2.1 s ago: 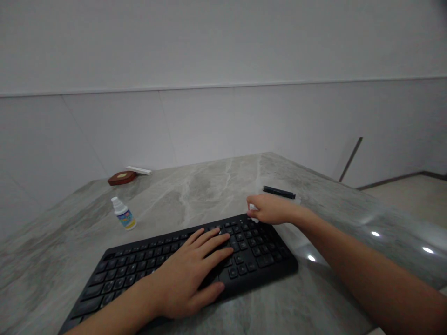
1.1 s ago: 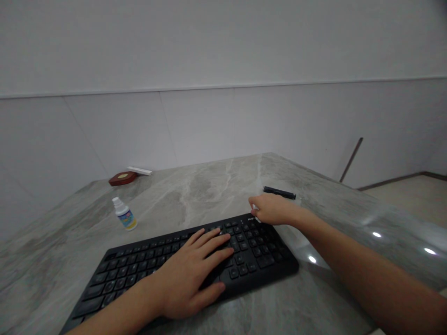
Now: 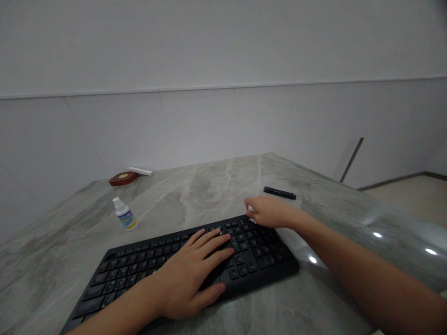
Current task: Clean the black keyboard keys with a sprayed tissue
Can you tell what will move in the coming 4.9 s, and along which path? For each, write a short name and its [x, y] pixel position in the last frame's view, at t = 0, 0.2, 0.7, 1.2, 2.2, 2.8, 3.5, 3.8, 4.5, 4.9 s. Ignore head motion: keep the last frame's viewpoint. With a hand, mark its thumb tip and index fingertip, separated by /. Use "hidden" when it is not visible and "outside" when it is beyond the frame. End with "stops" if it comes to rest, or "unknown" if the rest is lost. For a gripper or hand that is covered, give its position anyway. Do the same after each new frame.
right hand: [250, 214]/[249, 215] [250, 213]/[250, 214] [250, 213]/[249, 214] [254, 212]/[253, 213] [252, 222]/[251, 221] [254, 221]/[253, 220] [252, 222]/[252, 221] stops

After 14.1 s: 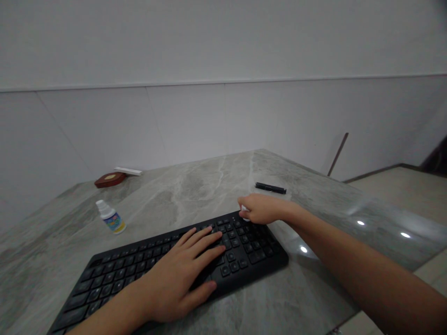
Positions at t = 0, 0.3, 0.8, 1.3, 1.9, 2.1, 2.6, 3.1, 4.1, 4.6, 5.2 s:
white tissue: [244, 211] [244, 211] [248, 205] [250, 214] [254, 206] [253, 207] [251, 209] [256, 207] [249, 209] [252, 213] [255, 207]
right hand: [242, 215]/[242, 213] [242, 213]/[242, 212] [250, 210]/[245, 208] [256, 220]/[250, 219] [260, 211]/[255, 211] [258, 213]/[252, 213] [258, 215]/[252, 215] [262, 213]/[258, 214] [254, 213]/[249, 214] [254, 219]/[248, 219] [260, 211]/[254, 213]

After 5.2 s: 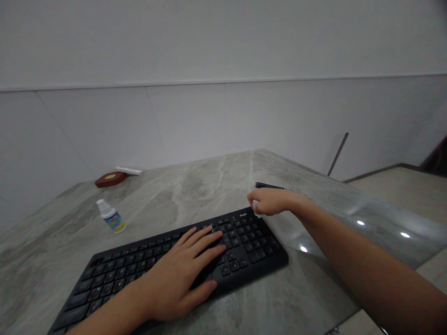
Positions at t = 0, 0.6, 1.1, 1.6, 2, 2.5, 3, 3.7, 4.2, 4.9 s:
white tissue: [256, 207] [255, 212] [259, 210] [256, 212] [258, 210] [250, 210] [249, 209] [249, 213] [253, 208] [250, 209]
right hand: [260, 210]/[255, 212] [258, 215]/[253, 216] [264, 220]/[257, 217] [261, 219]/[255, 218] [262, 217]/[256, 216] [254, 218]/[249, 217] [252, 217]/[246, 216] [253, 220]/[248, 221] [257, 212]/[251, 212] [255, 214]/[249, 215]

